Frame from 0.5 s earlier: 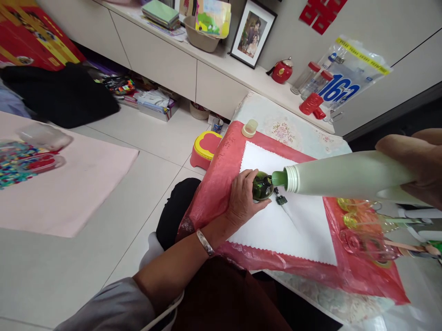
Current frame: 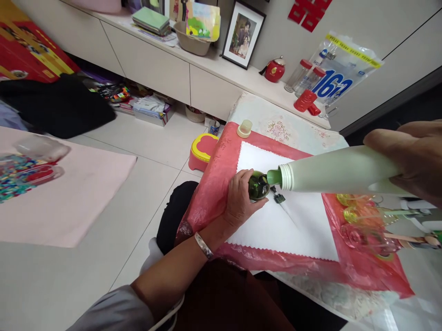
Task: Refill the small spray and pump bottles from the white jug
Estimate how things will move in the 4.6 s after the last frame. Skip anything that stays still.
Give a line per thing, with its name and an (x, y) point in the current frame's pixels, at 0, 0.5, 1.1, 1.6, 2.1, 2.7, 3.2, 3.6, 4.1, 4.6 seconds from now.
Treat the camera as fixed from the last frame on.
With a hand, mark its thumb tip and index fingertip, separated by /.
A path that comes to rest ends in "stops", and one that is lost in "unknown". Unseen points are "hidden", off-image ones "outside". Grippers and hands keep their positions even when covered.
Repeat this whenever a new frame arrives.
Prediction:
white detergent jug: hidden (348, 172) (397, 143) (372, 170) (431, 178) stops
dark green bottle: (258, 186) (256, 186) (253, 187) (256, 192) (254, 189) (257, 191) (255, 191) (256, 192) (255, 192) (252, 193)
dark pump head with tube: (279, 198) (279, 198) (279, 198) (279, 198) (279, 198) (293, 199) (384, 194) (313, 174) (287, 177) (270, 181)
left hand: (266, 197)/(254, 171) (264, 197)/(253, 172) (259, 194)/(249, 171) (260, 202)/(251, 174) (260, 201)/(250, 174) (261, 204)/(251, 173) (260, 206)/(250, 175) (262, 207)/(252, 175) (261, 208)/(253, 175) (256, 207)/(253, 176)

